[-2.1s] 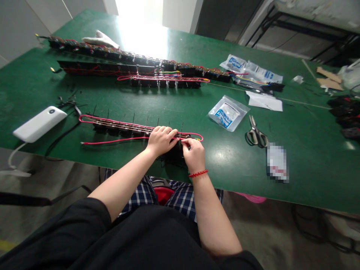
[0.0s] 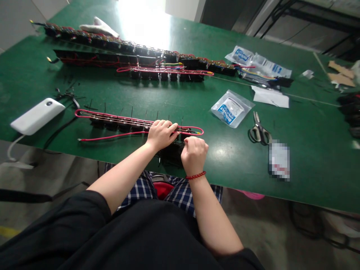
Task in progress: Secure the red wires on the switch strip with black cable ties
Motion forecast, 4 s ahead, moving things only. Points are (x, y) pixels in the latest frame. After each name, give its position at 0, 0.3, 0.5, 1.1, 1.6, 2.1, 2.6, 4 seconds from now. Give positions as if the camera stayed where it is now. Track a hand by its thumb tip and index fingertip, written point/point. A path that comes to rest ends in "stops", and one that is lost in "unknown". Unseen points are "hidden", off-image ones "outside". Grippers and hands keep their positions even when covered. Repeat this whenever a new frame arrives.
left hand: (179, 132)/(177, 126) (179, 132)/(177, 126) (179, 132)/(177, 126) (178, 132)/(177, 127) (179, 133)/(177, 127) (179, 133)/(176, 126) (178, 133)/(176, 126) (130, 131)/(131, 118)
right hand: (187, 143)/(183, 141) (187, 138)/(186, 133) (183, 135)/(182, 132) (182, 137)/(180, 139) (182, 137)/(180, 139) (198, 130)/(198, 125) (199, 130)/(194, 129) (196, 126)/(194, 130)

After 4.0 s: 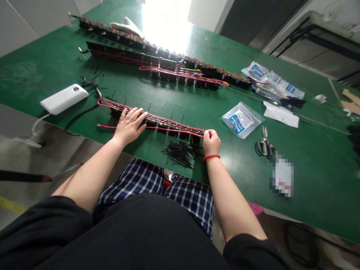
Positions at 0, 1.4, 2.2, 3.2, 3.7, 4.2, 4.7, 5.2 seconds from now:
black switch strip with red wires: (156, 124) (156, 124) (157, 126) (156, 126) (156, 126) (161, 126) (169, 126) (167, 125)
left hand: (145, 125)/(147, 113) (146, 126)/(147, 113) (144, 124)/(146, 116) (144, 123)/(145, 115) (143, 123)/(144, 114) (144, 123)/(143, 114) (145, 127)/(146, 120) (170, 143)/(167, 135)
right hand: (207, 131)/(204, 134) (207, 131)/(204, 134) (207, 132)/(204, 134) (207, 132)/(204, 134) (210, 133)/(205, 134) (214, 133)/(210, 135) (222, 135)/(217, 137) (217, 134)/(214, 135)

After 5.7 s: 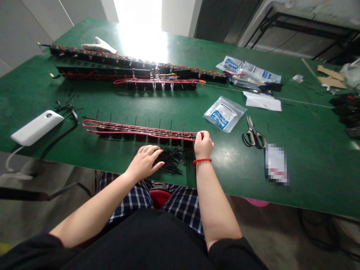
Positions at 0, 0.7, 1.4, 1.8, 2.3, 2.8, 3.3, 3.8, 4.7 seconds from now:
left hand: (163, 161)/(163, 151) (169, 178)/(171, 147) (171, 175)/(175, 148) (169, 171)/(175, 150) (166, 168)/(173, 147) (169, 169)/(175, 155) (164, 171)/(165, 146) (163, 164)/(165, 147) (162, 153)/(162, 154)
right hand: (200, 132)/(198, 134) (177, 164)/(186, 146) (181, 160)/(187, 147) (167, 168)/(169, 154) (162, 168)/(168, 149) (163, 177)/(169, 149) (167, 165)/(169, 155) (171, 160)/(172, 150) (175, 158)/(175, 151)

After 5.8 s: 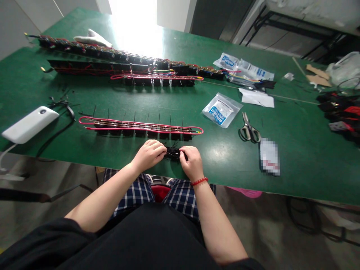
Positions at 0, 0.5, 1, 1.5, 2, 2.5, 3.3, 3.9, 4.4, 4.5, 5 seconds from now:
single black cable tie: hidden hidden hidden hidden (174, 155) (179, 155) (196, 146) (200, 139) stops
left hand: (165, 152)/(166, 152) (163, 151)/(165, 151) (164, 153)/(167, 153) (163, 147)/(161, 140) (171, 151)/(170, 153) (172, 162)/(170, 169) (174, 163)/(175, 165) (165, 141)/(164, 140) (165, 133)/(167, 130) stops
right hand: (181, 152)/(178, 151) (181, 152)/(178, 151) (173, 157)/(172, 153) (182, 153)/(179, 154) (173, 159)/(170, 161) (178, 160)/(175, 156) (200, 141)/(202, 140) (204, 135)/(205, 135) stops

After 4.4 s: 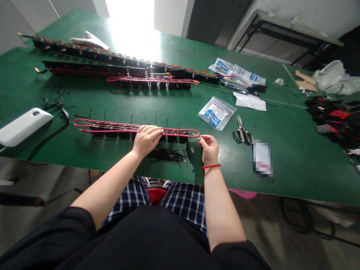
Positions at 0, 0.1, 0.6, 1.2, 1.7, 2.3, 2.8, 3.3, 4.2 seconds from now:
single black cable tie: (196, 142) (196, 142) (197, 141) (203, 139) (172, 121) (170, 124) stops
right hand: (199, 138)/(201, 137) (198, 138)/(200, 137) (201, 137)/(202, 137) (209, 131)/(211, 131) (176, 113)/(178, 114) (173, 119)/(172, 119) (173, 119)/(173, 119) (173, 119)/(172, 120) (171, 122)/(170, 122)

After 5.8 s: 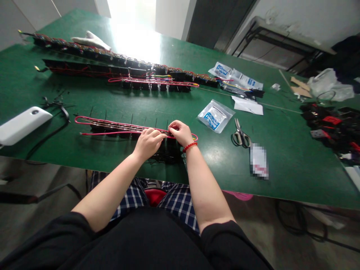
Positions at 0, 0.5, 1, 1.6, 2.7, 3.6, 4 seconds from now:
right hand: (169, 128)/(169, 129) (169, 129)/(168, 129) (169, 128)/(169, 129) (169, 130)/(169, 128) (170, 132)/(168, 133) (171, 128)/(169, 135) (170, 128)/(169, 136)

